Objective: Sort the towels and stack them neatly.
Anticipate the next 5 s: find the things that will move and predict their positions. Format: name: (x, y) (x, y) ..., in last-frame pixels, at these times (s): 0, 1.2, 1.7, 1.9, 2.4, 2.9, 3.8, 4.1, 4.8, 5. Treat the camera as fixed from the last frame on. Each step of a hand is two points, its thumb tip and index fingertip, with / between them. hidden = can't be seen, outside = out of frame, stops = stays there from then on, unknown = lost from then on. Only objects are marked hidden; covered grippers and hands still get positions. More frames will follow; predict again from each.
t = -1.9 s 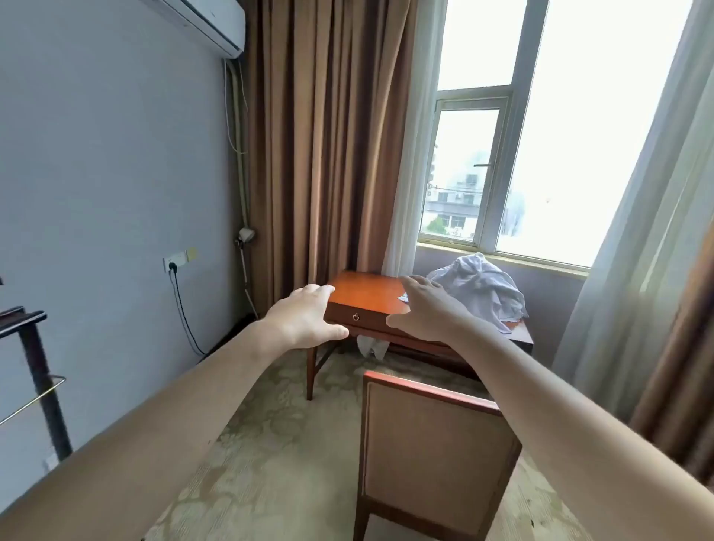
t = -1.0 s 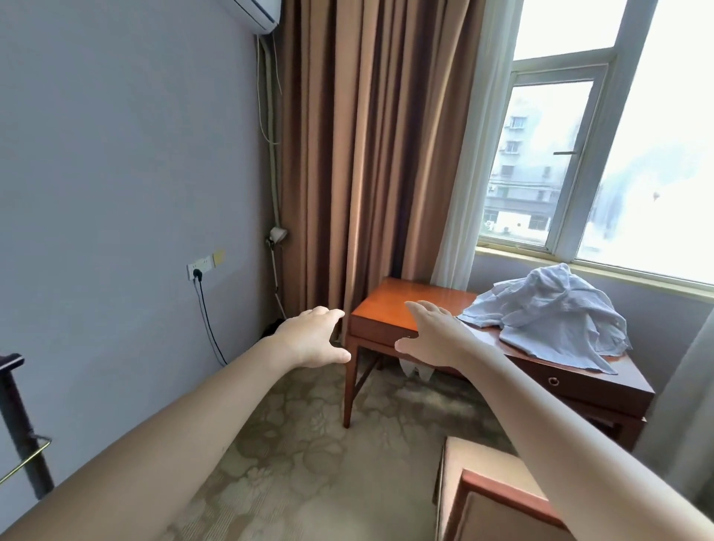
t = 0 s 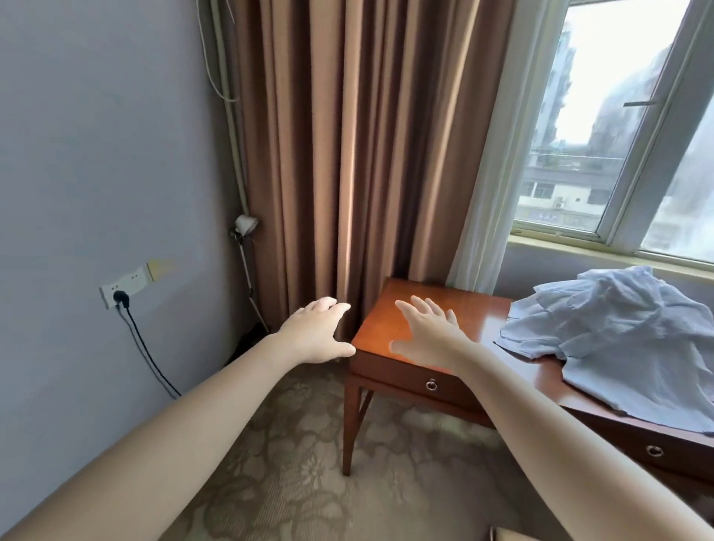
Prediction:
white towel: (619, 301) (619, 301) (619, 301) (619, 301) (619, 301) (619, 301) (627, 314) (629, 310) (605, 242) (567, 233)
left hand: (353, 346)/(346, 299) (481, 273)/(489, 256) (550, 264)/(554, 247) (576, 261)/(578, 245) (605, 275)/(607, 260) (637, 281)/(632, 262) (637, 303)/(619, 276) (637, 297)/(625, 279) (614, 223)/(600, 215) (579, 212)/(559, 202)
right hand: (391, 342)/(396, 297) (501, 276)/(517, 259) (567, 265)/(582, 250) (595, 264)/(608, 249) (629, 276)/(649, 263) (671, 282)/(685, 268) (652, 308)/(673, 299) (669, 305)/(669, 298) (639, 225)/(632, 219) (597, 215)/(590, 208)

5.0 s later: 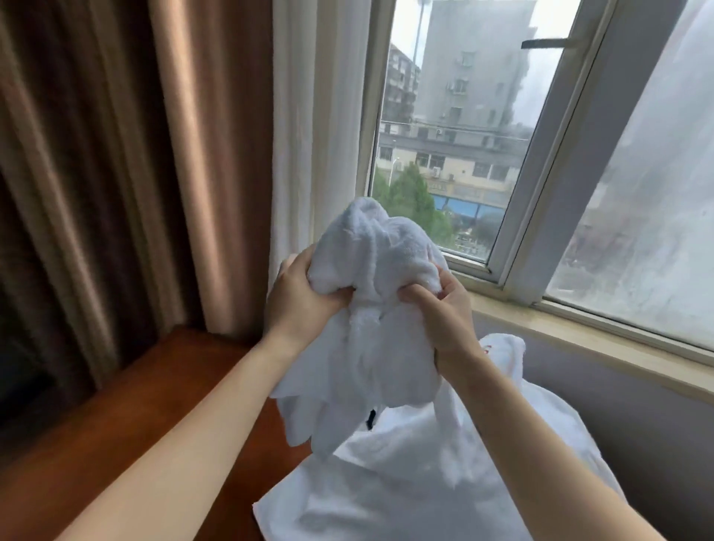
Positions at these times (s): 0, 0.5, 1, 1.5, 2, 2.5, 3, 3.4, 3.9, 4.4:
white towel: (364, 318) (152, 307) (155, 312) (176, 354) (193, 351) stops
white towel with red flower: (435, 474) (435, 474) (435, 474) (435, 474) (435, 474) (435, 474) (435, 474) (435, 474) (525, 442) (520, 441)
left hand: (358, 288)/(335, 251) (134, 266)/(116, 232) (146, 279)/(139, 260) (165, 340)/(166, 308) (174, 338)/(170, 315) (245, 357)/(255, 324) (394, 400)/(403, 355) (470, 428)/(467, 384) (486, 437)/(457, 371) (480, 437)/(484, 394)
right hand: (404, 294)/(403, 269) (172, 268)/(174, 256) (164, 276)/(187, 267) (181, 339)/(195, 304) (199, 349)/(208, 318) (277, 366)/(294, 328) (436, 423)/(457, 380) (513, 447)/(541, 405) (514, 460)/(570, 432) (524, 463)/(542, 425)

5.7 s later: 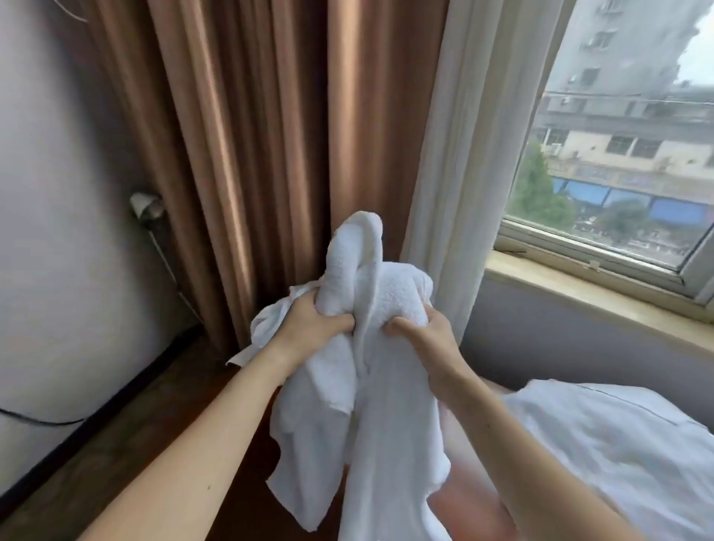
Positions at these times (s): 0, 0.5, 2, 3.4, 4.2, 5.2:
white towel with red flower: (363, 385) (271, 401) (246, 391) stops
white towel with red flower: (614, 452) (614, 452) (614, 452) (599, 524) (612, 519) (367, 354)
left hand: (358, 322)/(350, 302) (251, 339)/(231, 280) (408, 420)/(411, 378) (693, 535)/(661, 424) (690, 428)/(709, 480) (355, 255)/(367, 268)
right hand: (385, 328)/(386, 307) (273, 342)/(305, 305) (447, 432)/(452, 386) outside (713, 470)/(681, 460) (359, 287)/(357, 277)

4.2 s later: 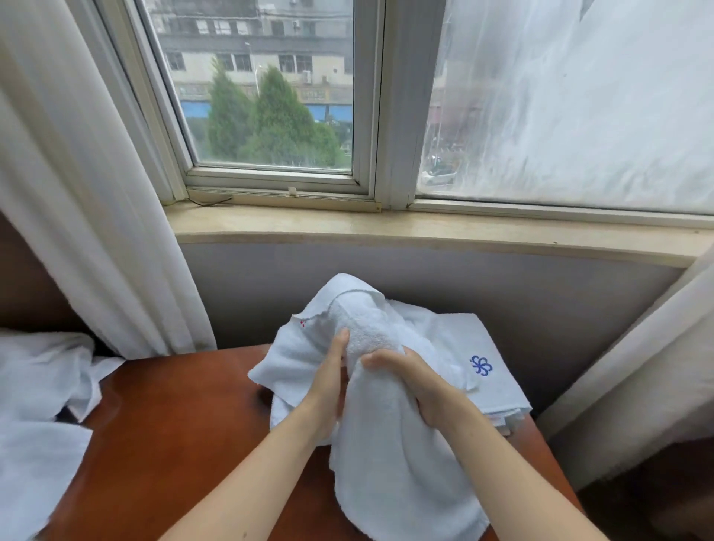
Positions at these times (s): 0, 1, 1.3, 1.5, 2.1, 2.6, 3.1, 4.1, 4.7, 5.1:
white towel with red flower: (379, 396) outside outside outside (19, 473) stops
white hand towel with red flower: (296, 363) (296, 363) (296, 363) (296, 363) (296, 363) (296, 363) (296, 363) (394, 396) (340, 401) (182, 422)
left hand: (352, 328)/(381, 358) outside outside outside outside (55, 463)/(51, 411) (292, 424)/(290, 372) (383, 402)/(355, 333) (305, 352)/(316, 331) (94, 381)/(92, 325)
right hand: (361, 363)/(356, 358) outside outside outside outside (117, 459)/(112, 410) (336, 425)/(341, 375) (407, 406)/(437, 350) (328, 379)/(327, 356) (122, 424)/(124, 372)

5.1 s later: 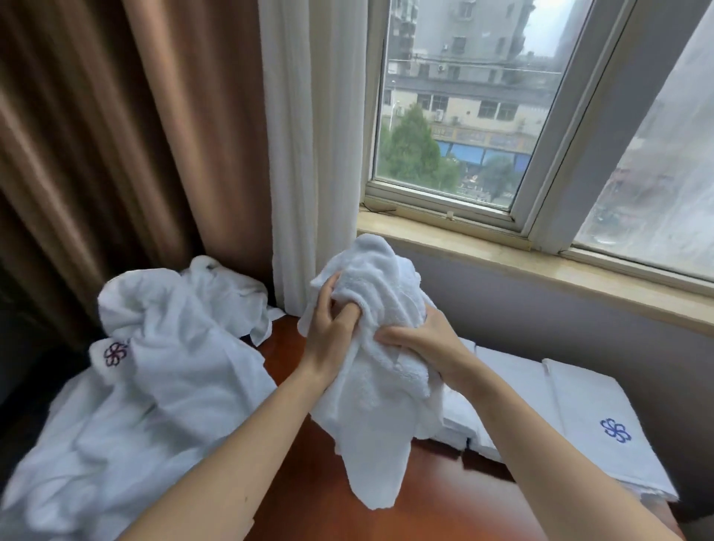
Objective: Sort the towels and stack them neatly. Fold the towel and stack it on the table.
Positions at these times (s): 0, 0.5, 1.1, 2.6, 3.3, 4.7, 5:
white hand towel with red flower: (370, 357) (187, 335) (179, 364) (160, 355) (297, 335) (429, 440) (451, 423)
left hand: (358, 302)/(350, 269) (115, 274)/(118, 240) (156, 346)/(160, 323) (95, 289)/(79, 288) (302, 298)/(308, 295) (416, 342)/(421, 353) (440, 317)/(434, 323)
right hand: (373, 333)/(377, 302) (143, 308)/(157, 277) (191, 351)/(175, 316) (138, 282)/(123, 255) (342, 266)/(344, 250) (494, 424)/(499, 415) (548, 383)/(546, 388)

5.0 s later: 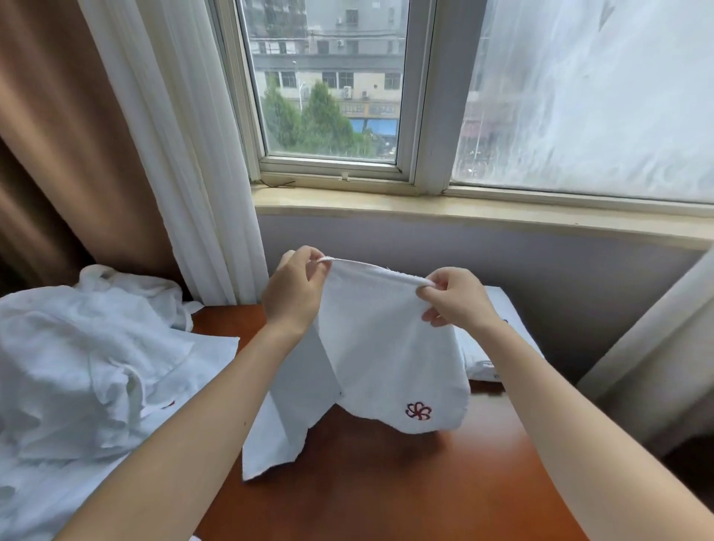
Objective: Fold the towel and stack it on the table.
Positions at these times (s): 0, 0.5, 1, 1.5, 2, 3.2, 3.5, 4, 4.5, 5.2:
white hand towel with red flower: (363, 351) (377, 302) (363, 419) (347, 463) (350, 474) (387, 483) (400, 467) (419, 454) (426, 435) (405, 453)
left hand: (324, 256)/(322, 264) (314, 198)/(311, 208) (318, 431)/(307, 439) (313, 520)/(287, 523) (387, 473)/(397, 469) (417, 409)/(414, 404) (424, 400)/(429, 388) (420, 353)/(417, 357) (425, 340)/(420, 337) (438, 446)/(440, 441)
right hand: (424, 291)/(423, 295) (439, 223)/(437, 224) (407, 445)/(407, 437) outside (442, 540)/outside (465, 421)/(467, 413) (463, 394)/(466, 402) (515, 350)/(502, 347) (520, 342)/(507, 341) (533, 442)/(519, 440)

